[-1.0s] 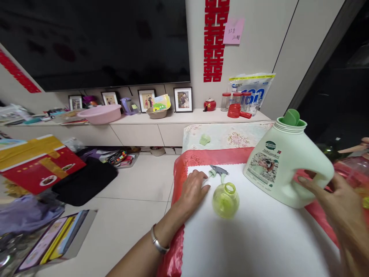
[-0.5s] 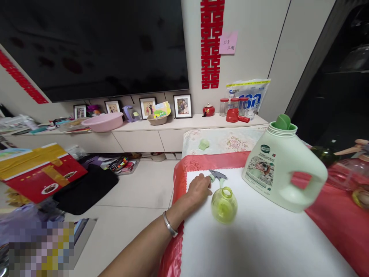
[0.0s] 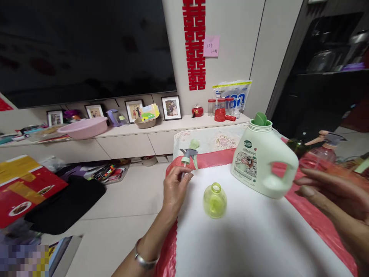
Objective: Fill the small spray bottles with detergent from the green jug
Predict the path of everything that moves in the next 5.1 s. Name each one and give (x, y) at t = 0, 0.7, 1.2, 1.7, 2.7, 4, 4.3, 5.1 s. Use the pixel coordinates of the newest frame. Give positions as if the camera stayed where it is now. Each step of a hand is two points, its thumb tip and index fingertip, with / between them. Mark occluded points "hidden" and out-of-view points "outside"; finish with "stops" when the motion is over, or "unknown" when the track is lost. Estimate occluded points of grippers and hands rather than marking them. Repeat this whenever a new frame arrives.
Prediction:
grey and green trigger spray head: (189, 155) (329, 200) (365, 222) (333, 239) (272, 206) (256, 197) (254, 197) (251, 199)
left hand: (190, 175)/(192, 174) (256, 240)/(255, 237) (233, 207)/(230, 197) (233, 209)/(234, 198) (244, 209)/(255, 207) (249, 212)/(251, 200) (241, 206)/(248, 200) (242, 202)/(244, 203)
right hand: (297, 195)/(302, 175) (307, 204)/(305, 192) (332, 225)/(317, 203) (309, 244)/(302, 222) (266, 209)/(259, 192) (260, 195)/(250, 189) (256, 198)/(250, 191) (251, 201)/(250, 195)

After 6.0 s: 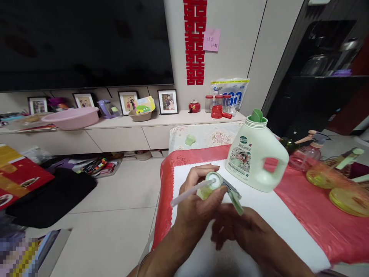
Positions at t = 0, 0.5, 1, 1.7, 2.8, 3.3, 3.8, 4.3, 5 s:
grey and green trigger spray head: (222, 185) (229, 200) (234, 208) (232, 209) (228, 197) (292, 172) (283, 176) (274, 180) (228, 178)
small round yellow spray bottle: (205, 192) (205, 192) (205, 192) (205, 192) hidden (209, 192) (216, 192) (220, 195) (218, 193)
left hand: (222, 187)/(216, 176) (239, 207)/(237, 186) (240, 211)/(245, 193) (235, 215)/(243, 197) (232, 201)/(229, 183) (215, 194)/(199, 166) (222, 199)/(218, 178) (226, 203)/(223, 179) (226, 202)/(221, 178)
right hand: (235, 237)/(211, 220) (259, 217)/(247, 207) (251, 219)/(239, 210) (247, 216)/(240, 210) (235, 208)/(216, 201) (295, 182)/(290, 178) unknown

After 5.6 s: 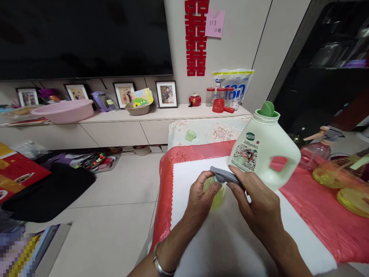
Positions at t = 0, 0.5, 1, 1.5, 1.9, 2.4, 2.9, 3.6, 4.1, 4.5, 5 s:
grey and green trigger spray head: (224, 175) (225, 181) (223, 184) (224, 183) (222, 183) (218, 184) (215, 184) (213, 180) (213, 178) stops
left hand: (220, 182)/(220, 174) (217, 183)/(217, 177) (212, 183)/(213, 173) stops
right hand: (234, 184)/(231, 168) (227, 183)/(221, 176) (220, 187)/(214, 178) (223, 187)/(215, 179) (223, 188)/(213, 178) (219, 187)/(217, 181) (218, 186)/(218, 181) (218, 187)/(220, 187) (218, 184)/(220, 186) (216, 184)/(223, 188) (219, 183)/(219, 181)

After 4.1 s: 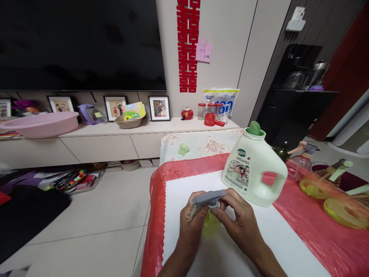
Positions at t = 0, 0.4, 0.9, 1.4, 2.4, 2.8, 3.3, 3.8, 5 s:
grey and green trigger spray head: (209, 199) (208, 197) (208, 196) (209, 196) (212, 196) (213, 195) stops
left hand: (207, 203)/(210, 196) (207, 203)/(212, 197) (206, 203)/(214, 200) (208, 204)/(213, 196) (208, 210)/(215, 195) (210, 212)/(213, 196) (214, 212)/(215, 196) (216, 214)/(213, 195) (217, 207)/(213, 194)
right hand: (215, 205)/(216, 206) (213, 204)/(220, 209) (216, 204)/(215, 201) (213, 205)/(212, 196) (213, 207)/(214, 199) (216, 206)/(208, 195) (214, 207)/(212, 199) (217, 207)/(213, 201) (205, 216)/(205, 204)

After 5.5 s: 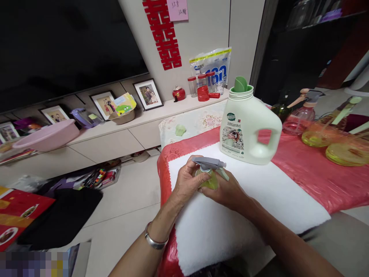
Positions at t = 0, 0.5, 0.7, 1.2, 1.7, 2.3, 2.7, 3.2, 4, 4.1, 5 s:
grey and green trigger spray head: (208, 164) (205, 167) (205, 167) (197, 165) (200, 164) (200, 164) (200, 161) (216, 153) (218, 150) (219, 151) (222, 153)
small round yellow spray bottle: (209, 181) (210, 182) (210, 181) (208, 180) (210, 183) (210, 183) (209, 183) (214, 179) (218, 185) (220, 186) (216, 187)
left hand: (211, 174)/(208, 162) (204, 173)/(207, 162) (210, 175)/(207, 162) (206, 170)/(205, 164) (208, 171)/(204, 165) (203, 169)/(204, 164) (202, 168)/(203, 160) (226, 197)/(209, 162) (231, 199)/(215, 173) (232, 202)/(217, 175) (227, 205)/(209, 172)
right hand: (203, 185)/(199, 171) (205, 185)/(202, 169) (203, 185)/(201, 170) (202, 187)/(203, 162) (211, 169)/(208, 163) (208, 171)/(208, 168) (205, 171)/(210, 169) (218, 164)/(216, 161) (222, 160)/(220, 161) (224, 160)/(221, 162) (221, 166)/(218, 160)

